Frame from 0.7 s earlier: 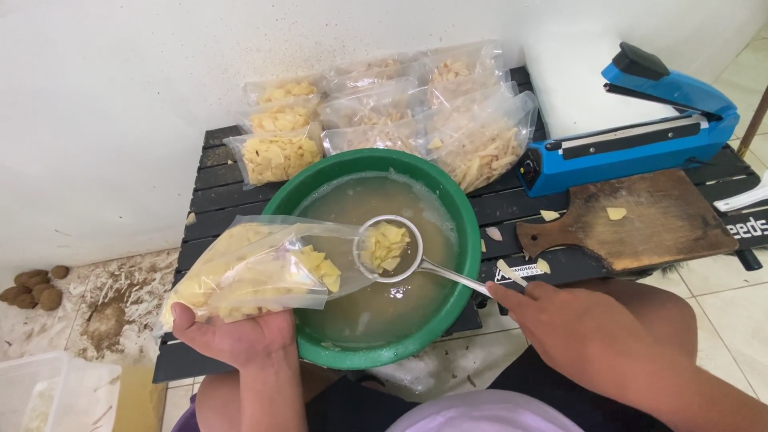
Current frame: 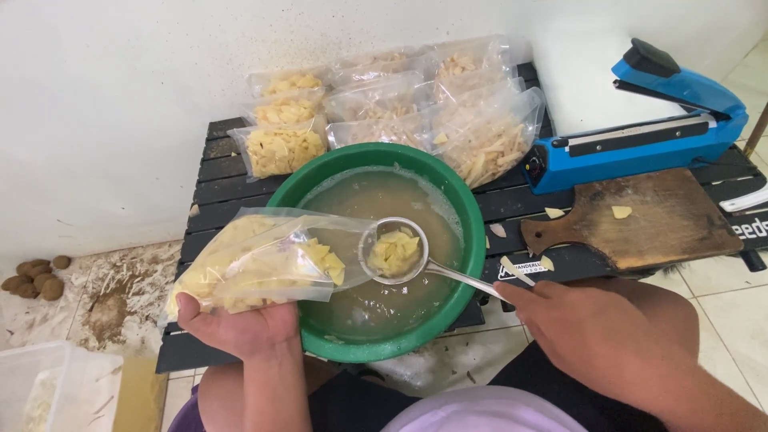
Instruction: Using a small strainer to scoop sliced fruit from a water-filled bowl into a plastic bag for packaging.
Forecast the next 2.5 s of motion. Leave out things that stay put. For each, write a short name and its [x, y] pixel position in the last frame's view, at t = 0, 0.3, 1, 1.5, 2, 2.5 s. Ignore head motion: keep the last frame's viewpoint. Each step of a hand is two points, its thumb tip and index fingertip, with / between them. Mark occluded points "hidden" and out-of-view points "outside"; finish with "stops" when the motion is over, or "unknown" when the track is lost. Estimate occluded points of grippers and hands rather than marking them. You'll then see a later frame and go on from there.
small metal strainer: [407, 256] [405, 258] [393, 248] [401, 262] [391, 258] [386, 257]
scoop of yellow fruit slices: [394, 252] [393, 255] [382, 242] [389, 258] [379, 254] [376, 254]
right hand: [530, 321]/[498, 285] [531, 325]/[499, 287] [512, 328]/[483, 284] [526, 322]/[498, 290] [523, 321]/[486, 285] [504, 320]/[485, 288]

